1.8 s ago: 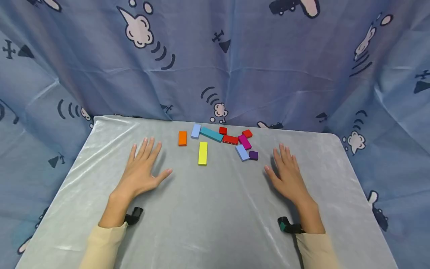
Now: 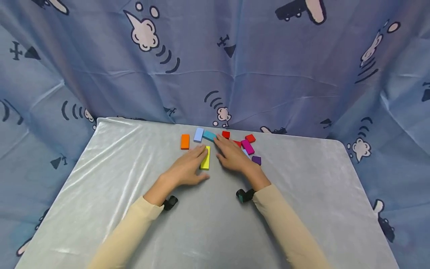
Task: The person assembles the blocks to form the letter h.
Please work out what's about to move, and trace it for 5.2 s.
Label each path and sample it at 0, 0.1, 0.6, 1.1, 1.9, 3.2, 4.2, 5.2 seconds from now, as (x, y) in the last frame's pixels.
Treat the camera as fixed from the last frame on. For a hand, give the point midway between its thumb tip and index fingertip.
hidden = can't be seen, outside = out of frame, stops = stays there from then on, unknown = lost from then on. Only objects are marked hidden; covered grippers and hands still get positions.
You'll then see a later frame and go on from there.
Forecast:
long yellow block: (206, 158) (206, 158) (204, 160) (200, 164) (194, 174) (191, 194) (188, 209) (188, 209)
long teal block: (212, 137) (212, 137) (213, 141) (214, 143) (211, 145) (208, 148) (208, 147) (201, 163)
left hand: (216, 162) (217, 161) (213, 162) (209, 167) (204, 175) (200, 195) (200, 210) (196, 213)
right hand: (222, 146) (223, 146) (219, 150) (219, 153) (216, 146) (213, 149) (213, 148) (206, 163)

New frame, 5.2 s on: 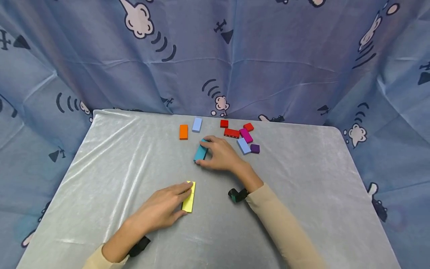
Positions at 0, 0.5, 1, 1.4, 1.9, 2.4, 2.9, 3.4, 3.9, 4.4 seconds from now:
long teal block: (201, 152) (196, 163) (194, 168) stops
left hand: (197, 200) (196, 201) (197, 200) (197, 200) (199, 201) (201, 189) (201, 184) stops
right hand: (206, 152) (201, 163) (199, 169) (199, 170) (199, 170) (207, 157) (210, 155) (214, 153) (213, 151) (210, 143)

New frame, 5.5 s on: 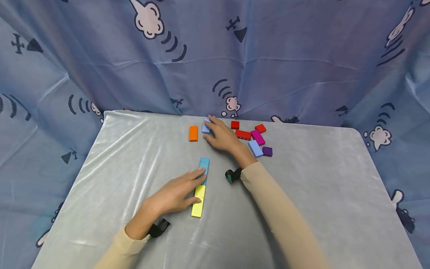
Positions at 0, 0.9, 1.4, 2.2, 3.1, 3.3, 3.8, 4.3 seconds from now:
light blue block: (206, 126) (206, 141) (206, 150) stops
right hand: (212, 128) (213, 141) (213, 149) (213, 152) stops

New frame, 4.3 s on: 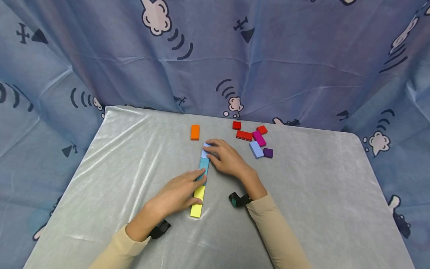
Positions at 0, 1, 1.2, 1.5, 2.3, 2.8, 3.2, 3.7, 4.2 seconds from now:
orange block: (195, 132) (195, 132) (195, 132) (195, 132) (194, 132) (196, 133) (201, 135) (209, 136) (208, 137)
right hand: (213, 151) (211, 146) (208, 141) (206, 139) (201, 133) (202, 132) (207, 135) (215, 136) (214, 138)

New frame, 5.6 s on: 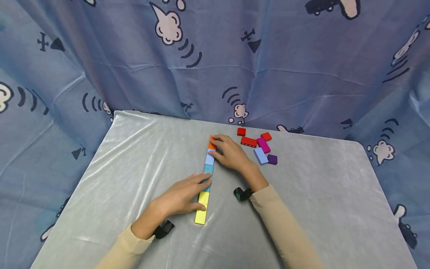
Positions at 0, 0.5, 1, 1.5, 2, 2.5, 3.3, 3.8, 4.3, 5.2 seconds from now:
light blue block: (261, 155) (261, 155) (261, 155) (261, 155) (261, 155) (261, 155) (259, 161) (258, 167) (257, 174) (253, 194)
right hand: (217, 146) (217, 147) (225, 148) (239, 152) (247, 155) (257, 155) (263, 160) (263, 167) (262, 174) (256, 194)

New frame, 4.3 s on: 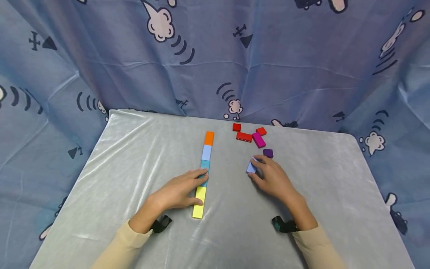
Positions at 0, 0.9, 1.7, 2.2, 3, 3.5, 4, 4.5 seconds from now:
light blue block: (252, 167) (248, 186) (244, 202) (244, 208) (243, 212) stops
right hand: (257, 167) (252, 187) (248, 203) (248, 209) (247, 214) stops

